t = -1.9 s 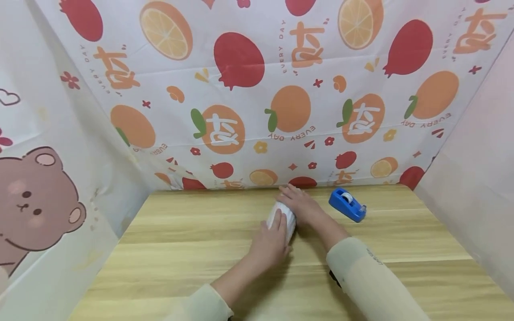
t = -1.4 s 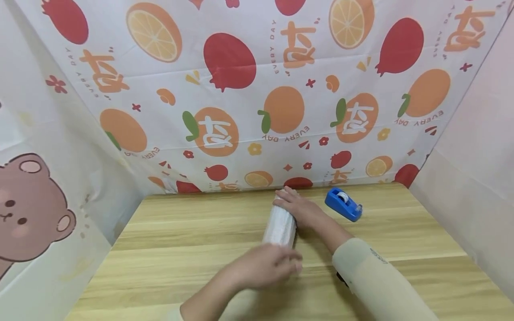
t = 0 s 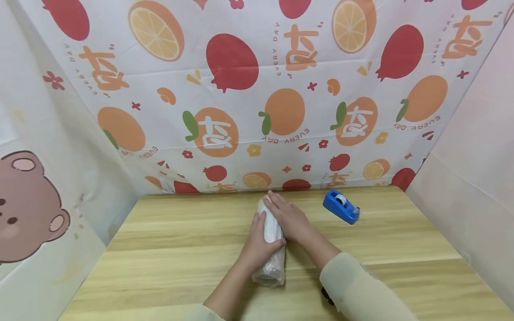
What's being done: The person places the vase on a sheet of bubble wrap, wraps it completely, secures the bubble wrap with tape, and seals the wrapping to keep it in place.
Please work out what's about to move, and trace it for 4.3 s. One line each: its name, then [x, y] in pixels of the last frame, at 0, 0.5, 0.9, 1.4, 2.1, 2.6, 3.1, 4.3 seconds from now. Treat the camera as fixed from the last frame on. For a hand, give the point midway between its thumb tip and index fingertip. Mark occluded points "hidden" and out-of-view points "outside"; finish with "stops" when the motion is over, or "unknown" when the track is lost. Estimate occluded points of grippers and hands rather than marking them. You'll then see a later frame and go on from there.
right hand: [257, 211] [293, 194] [360, 193] [359, 200] [350, 207] stops

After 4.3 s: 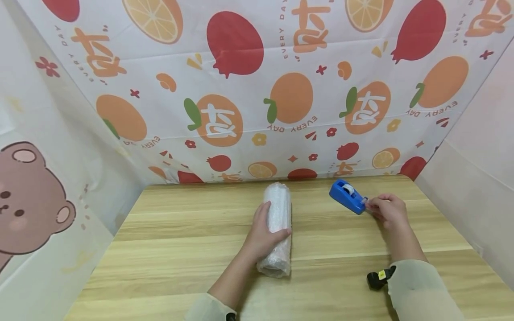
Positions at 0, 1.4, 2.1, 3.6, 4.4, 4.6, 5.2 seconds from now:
strip of clear tape: [366, 202] [368, 203] [345, 187] [283, 202] [279, 206] [277, 207] [278, 211]
right hand: [360, 200] [356, 204] [331, 187] [269, 203] [266, 207] [266, 209] [271, 210]

